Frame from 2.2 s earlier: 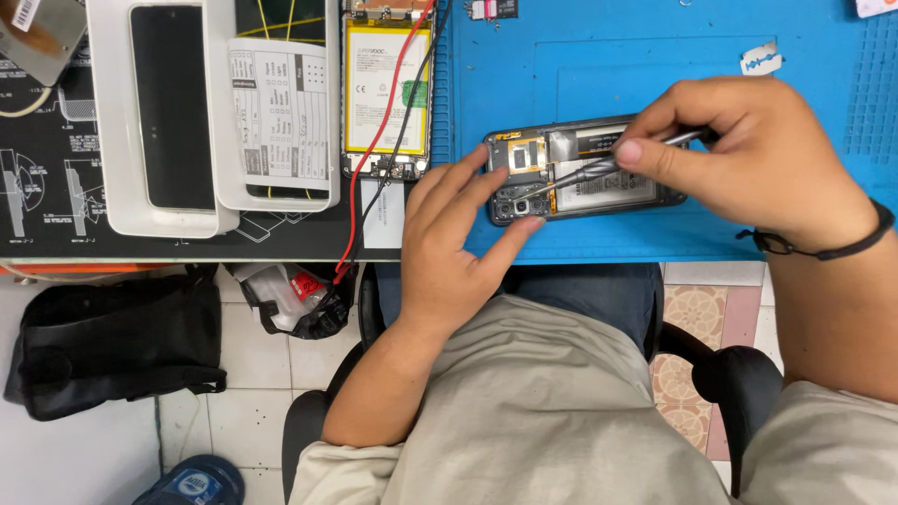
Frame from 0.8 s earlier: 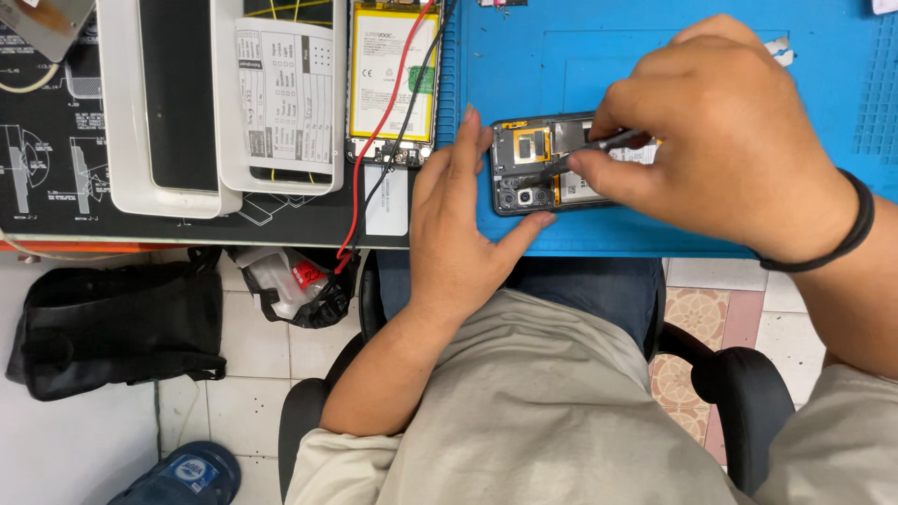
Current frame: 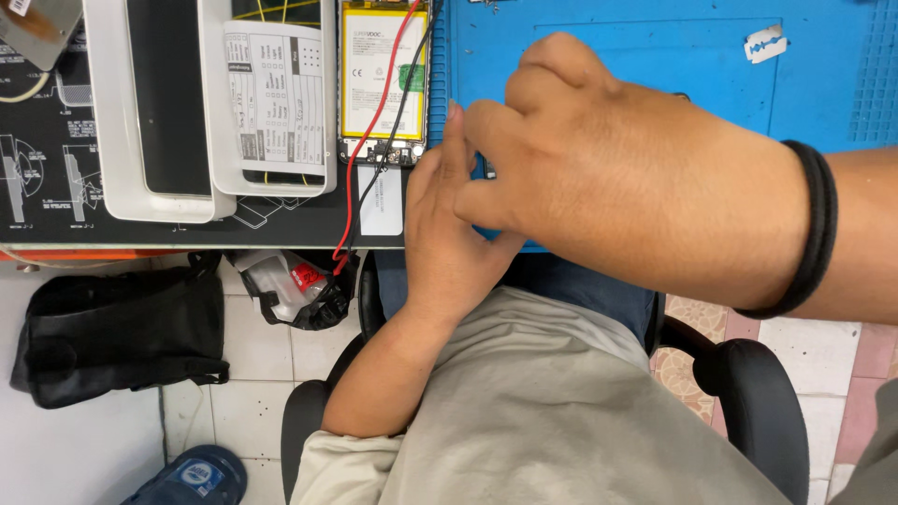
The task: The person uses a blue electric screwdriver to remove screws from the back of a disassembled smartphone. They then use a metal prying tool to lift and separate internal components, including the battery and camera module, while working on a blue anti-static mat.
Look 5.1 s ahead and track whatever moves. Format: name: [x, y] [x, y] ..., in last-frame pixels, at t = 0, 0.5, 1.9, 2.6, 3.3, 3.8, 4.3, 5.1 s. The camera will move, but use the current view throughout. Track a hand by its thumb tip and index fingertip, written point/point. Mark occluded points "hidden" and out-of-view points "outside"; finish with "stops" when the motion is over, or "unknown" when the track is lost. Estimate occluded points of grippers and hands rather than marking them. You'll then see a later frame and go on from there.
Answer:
dark gray precision screwdriver: hidden hidden [589, 153] [591, 161] [562, 156] [549, 163] [556, 155] [567, 140]
right hand: [544, 188]/[505, 172] [559, 177]/[530, 150] [601, 142]/[606, 127] [607, 157]/[593, 143] [580, 160]/[585, 140] [566, 172]/[580, 152] [552, 215]/[549, 182] [555, 192]/[527, 178]

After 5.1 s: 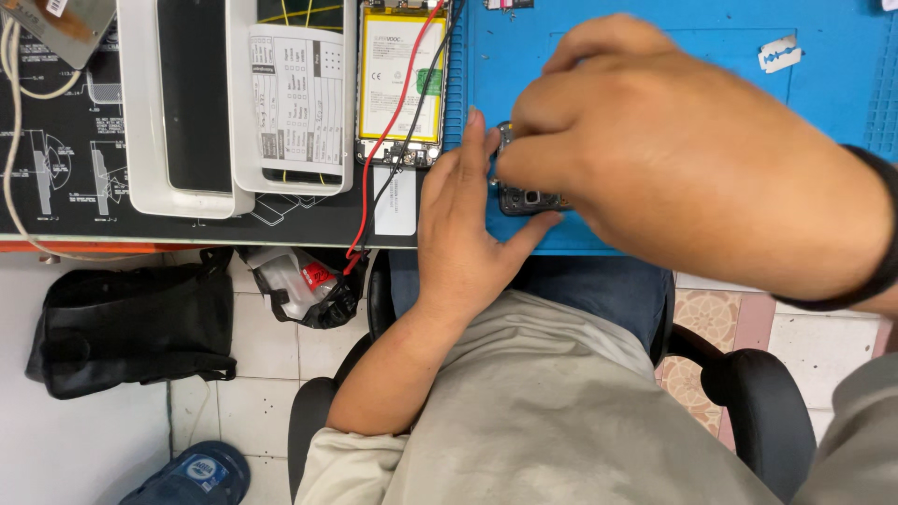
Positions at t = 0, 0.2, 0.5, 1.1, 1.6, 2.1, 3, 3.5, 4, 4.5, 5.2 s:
dark gray precision screwdriver: [581, 140] [583, 137] [715, 93] [831, 117] [817, 119] [750, 132] [773, 118] [781, 122] [796, 116] [799, 115] [767, 109]
left hand: [554, 218]/[471, 110] [552, 219]/[464, 113] [556, 219]/[470, 113] [559, 219]/[522, 162] [554, 217]/[516, 154] stops
right hand: [568, 191]/[541, 176] [600, 150]/[596, 117] [729, 88]/[737, 66] [853, 112]/[865, 87] [831, 118]/[840, 96] [759, 150]/[809, 121] [784, 121]/[760, 76] [793, 125]/[765, 72] [794, 134]/[778, 78] [807, 118]/[825, 89] [778, 96]/[812, 89]

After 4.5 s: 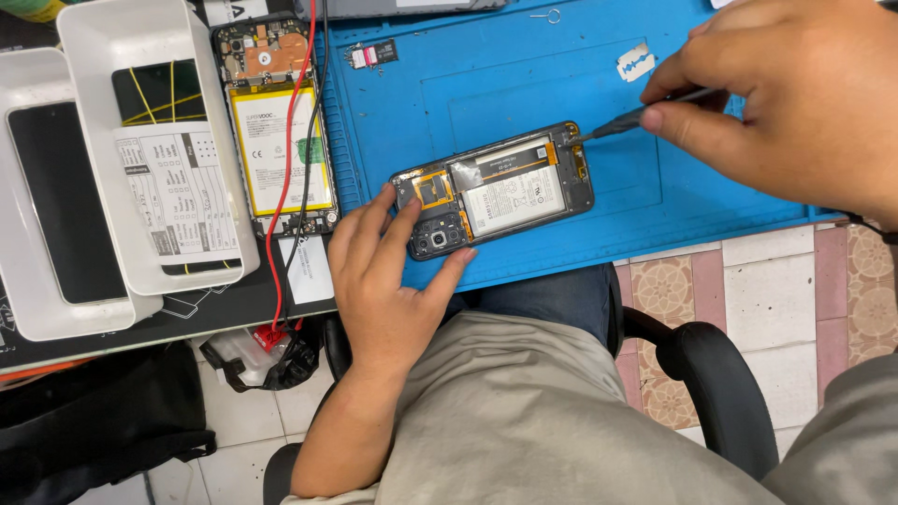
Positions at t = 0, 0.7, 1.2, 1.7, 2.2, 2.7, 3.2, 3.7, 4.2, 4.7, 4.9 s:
dark gray precision screwdriver: [648, 112] [615, 116] [607, 118] [631, 101] [627, 107] [614, 113] [609, 117] [607, 120] [586, 130] hidden hidden
right hand: [656, 114]/[663, 85] [619, 103]/[646, 91] [616, 101]/[636, 88] [629, 80]/[652, 72] [627, 88]/[650, 77] [616, 93]/[638, 81] [614, 99]/[638, 87] [615, 101]/[645, 95] [595, 137]/[619, 114] [569, 133]/[595, 109] [537, 123]/[593, 59]

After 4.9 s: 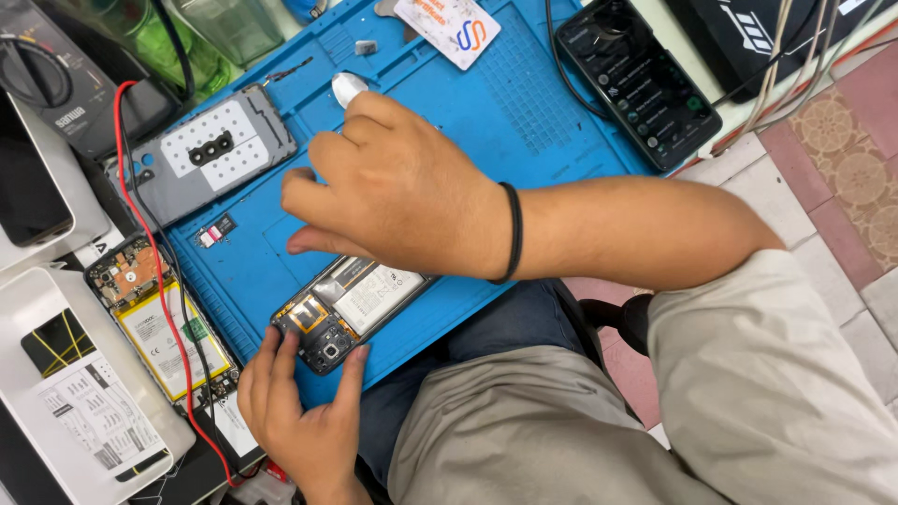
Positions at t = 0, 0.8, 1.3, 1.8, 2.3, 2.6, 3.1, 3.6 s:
dark gray precision screwdriver: hidden hidden hidden [363, 223] [380, 208] [395, 202] [421, 221] [453, 224]
right hand: [308, 249]/[316, 192] [272, 223]/[267, 230] [340, 238]/[325, 219] [374, 233]/[334, 193] [383, 226]/[335, 168] [394, 216]/[383, 173] [415, 235]/[401, 190] [444, 228]/[450, 211]

